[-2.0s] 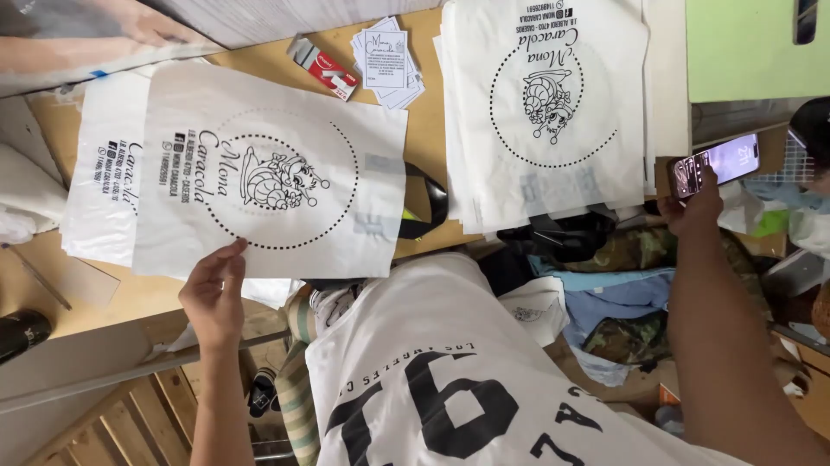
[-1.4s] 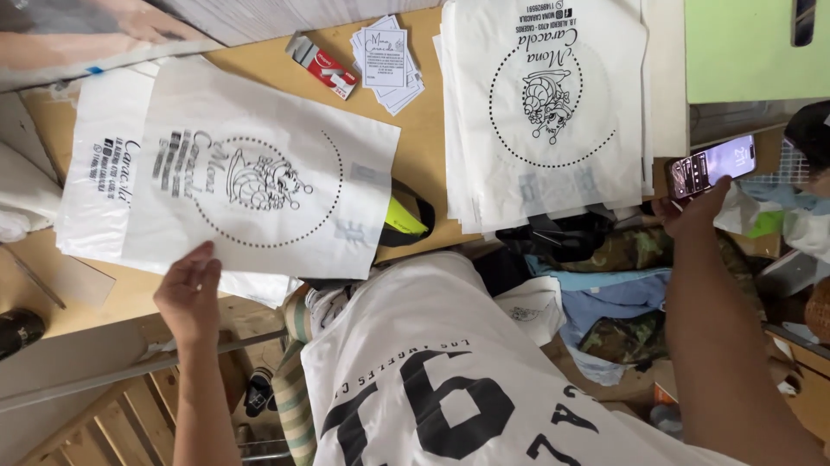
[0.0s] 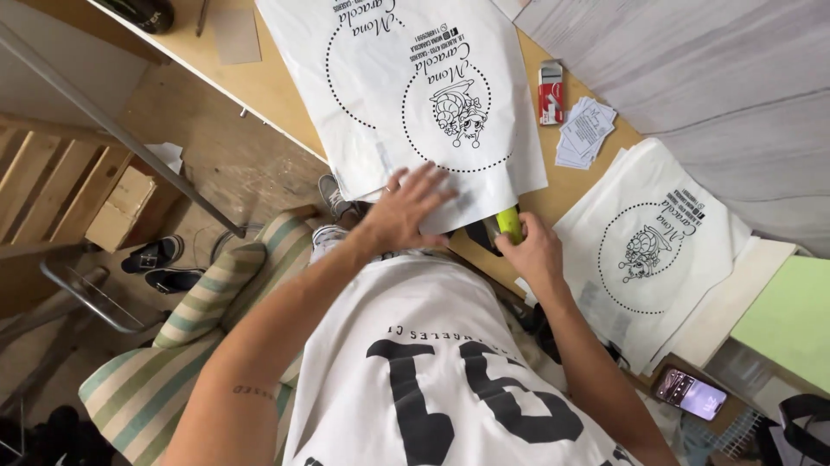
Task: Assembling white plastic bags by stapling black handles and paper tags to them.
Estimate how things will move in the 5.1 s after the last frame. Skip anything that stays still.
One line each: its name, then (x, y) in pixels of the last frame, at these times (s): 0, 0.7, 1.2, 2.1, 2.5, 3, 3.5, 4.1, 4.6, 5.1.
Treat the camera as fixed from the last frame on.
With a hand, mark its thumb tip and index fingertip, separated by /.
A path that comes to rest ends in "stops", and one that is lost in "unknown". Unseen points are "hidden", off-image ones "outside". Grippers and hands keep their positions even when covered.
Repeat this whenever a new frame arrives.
lime green stapler: (508, 224) (564, 217) (542, 213) (522, 210) stops
white printed plastic bag: (460, 114) (438, 92) (380, 85) (403, 74) (403, 74) (394, 52) (334, 6) (406, 29) (381, 105) (385, 98)
stack of white bags with black handles: (357, 91) (357, 91) (357, 91) (357, 91) (389, 90) (374, 73) (318, 50) (400, 57) (390, 111) (394, 102)
left hand: (454, 245)/(461, 189) (401, 186)/(404, 181) (360, 187)/(359, 180) (440, 252)/(440, 199) (432, 216)/(431, 207) (453, 162)/(438, 148) (524, 237)/(524, 149) (452, 264)/(464, 227) (426, 236)/(435, 214) (441, 227)/(444, 219)
right hand: (503, 236)/(518, 223) (589, 223)/(592, 207) (549, 227)/(561, 212) (517, 227)/(534, 206) (475, 257)/(480, 246) (444, 244)/(446, 231) (461, 139)/(454, 142) (453, 142)/(440, 148) (480, 164)/(460, 171) (461, 151)/(438, 161)

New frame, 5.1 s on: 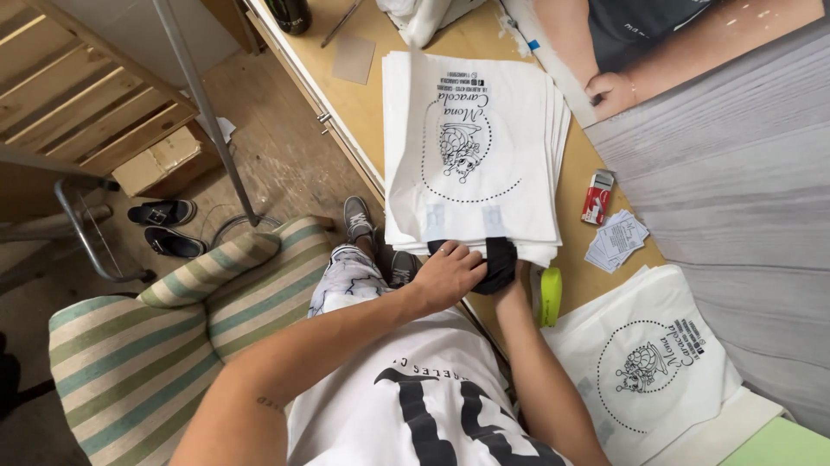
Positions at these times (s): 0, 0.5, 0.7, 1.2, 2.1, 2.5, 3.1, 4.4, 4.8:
white printed plastic bag: (464, 149) (485, 152) (485, 152) (473, 153) (477, 151) (477, 152) (483, 151) (489, 149) (491, 150)
small printed paper tag: (624, 234) (624, 234) (624, 234) (628, 241) (634, 263) (612, 261) (491, 245) stops
left hand: (471, 277)/(477, 271) (459, 292)/(479, 267) (496, 266)/(485, 249) (455, 239)/(458, 215) (462, 241)/(458, 233) (473, 232)/(468, 226) (481, 218)/(478, 216) (484, 225)/(483, 222) (483, 234)/(482, 228)
right hand: (514, 216)/(489, 218) (525, 293)/(543, 279) (607, 252)/(617, 248) (633, 240)/(647, 246) (655, 264)/(660, 267) (627, 269)/(641, 264) (499, 286)/(507, 262) (456, 289)/(506, 252) (466, 275)/(475, 252)

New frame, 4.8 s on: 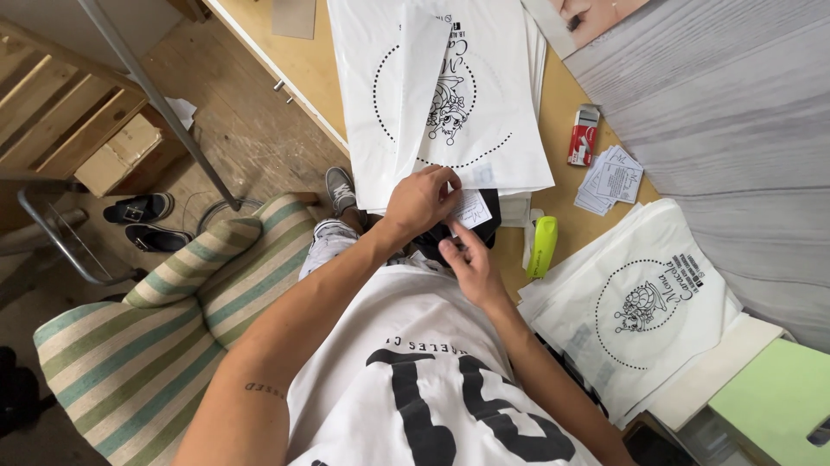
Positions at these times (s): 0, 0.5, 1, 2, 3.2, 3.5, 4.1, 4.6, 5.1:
lime green stapler: (541, 245) (541, 245) (541, 245) (541, 245) (541, 245) (540, 243) (512, 253) (477, 228) (473, 221)
small printed paper tag: (471, 208) (473, 206) (473, 200) hidden (464, 189) (464, 191) (464, 198) hidden hidden
right hand: (441, 242)/(450, 215) (431, 231)/(451, 201) (429, 235)/(448, 204) (450, 217)/(456, 189) (473, 230)/(470, 205) (529, 244)/(562, 228) (507, 245)/(503, 228) (479, 213)/(483, 216) (475, 207)/(483, 212)

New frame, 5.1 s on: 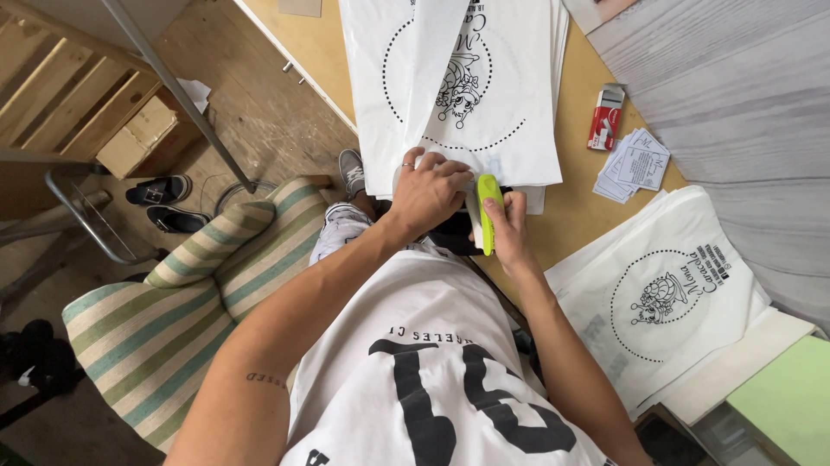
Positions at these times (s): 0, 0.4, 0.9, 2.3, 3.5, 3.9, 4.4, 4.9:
lime green stapler: (486, 212) (486, 207) (489, 204) (477, 203) (534, 245) (538, 242) stops
white printed plastic bag: (466, 88) (467, 87) (466, 89) (464, 87) (469, 90) (501, 93) (576, 269) (675, 364)
small printed paper tag: hidden hidden hidden hidden (491, 165) (512, 184) hidden hidden
left hand: (461, 194)/(467, 177) (466, 191)/(477, 166) (461, 196)/(470, 176) (453, 199)/(473, 174) (414, 143)/(416, 142) (427, 142)/(457, 127) (522, 257)/(576, 273) (610, 326)/(607, 328)
right hand: (488, 197)/(498, 202) (480, 198)/(495, 201) (491, 188)/(501, 196) (476, 188)/(490, 196) (517, 250)/(542, 242) (540, 243)/(567, 239) (667, 338)/(634, 271) (705, 416)/(735, 393)

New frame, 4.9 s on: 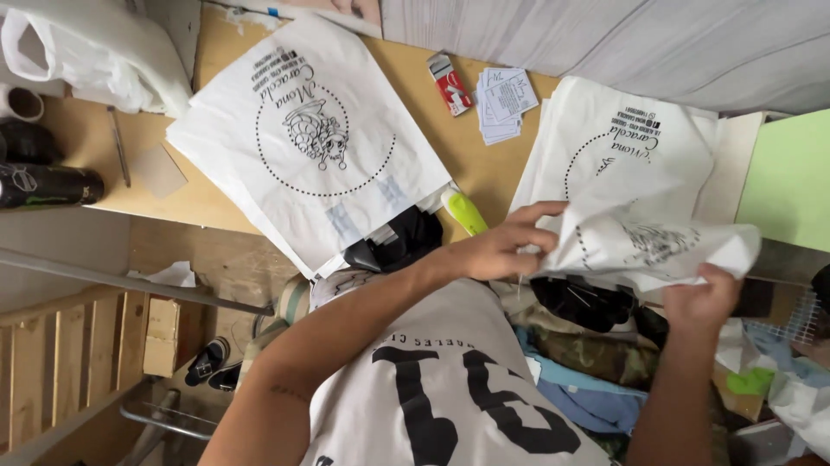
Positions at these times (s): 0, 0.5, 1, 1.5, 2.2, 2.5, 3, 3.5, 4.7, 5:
white printed plastic bag: (642, 243) (616, 197) (618, 185) (618, 178) stops
small printed paper tag: (512, 95) (512, 95) (512, 95) (512, 95) (519, 105) (450, 188) (423, 228) (410, 222) stops
left hand: (537, 264)/(536, 267) (536, 228)/(525, 228) (412, 184)/(411, 167) (314, 231)/(296, 215) (386, 259)/(372, 241) (390, 259)/(380, 253) (376, 239)/(376, 238) (381, 263)/(375, 247) (372, 230)/(376, 217) (376, 239)/(380, 225)
right hand: (701, 270)/(715, 230) (667, 243)/(684, 236) (660, 218)/(698, 206) (497, 146)/(502, 126) (498, 113)/(514, 103) (447, 188)/(453, 184) (422, 221)/(423, 224) (411, 217)/(410, 216) (418, 218)/(415, 217) (414, 218)/(412, 210)

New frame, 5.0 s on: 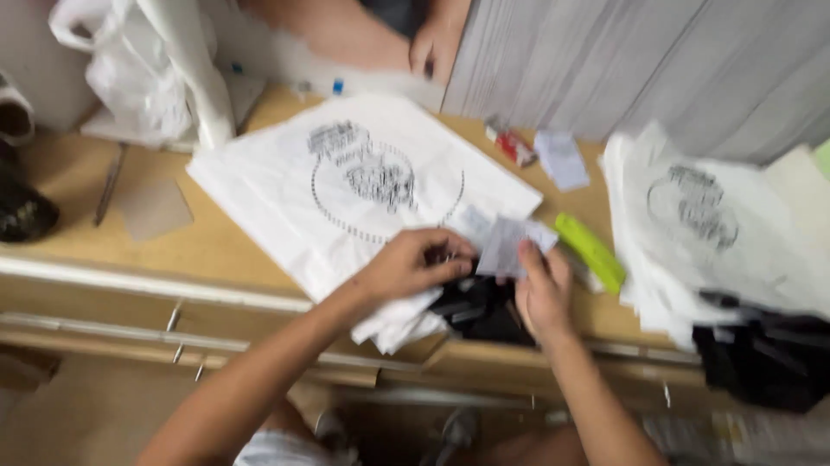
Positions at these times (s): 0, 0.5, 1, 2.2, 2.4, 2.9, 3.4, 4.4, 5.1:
stack of white bags with black handles: (370, 192) (370, 192) (374, 199) outside outside outside outside outside outside
small printed paper tag: (516, 247) (566, 240) (626, 382) outside outside outside outside outside (416, 434)
left hand: (473, 270)/(474, 254) (500, 327)/(486, 278) (484, 333)/(477, 294) outside outside outside outside outside/(312, 431) (413, 440)/(418, 430)
right hand: (523, 236)/(513, 233) (580, 240)/(576, 229) (643, 390)/(642, 370) outside outside outside outside outside unknown

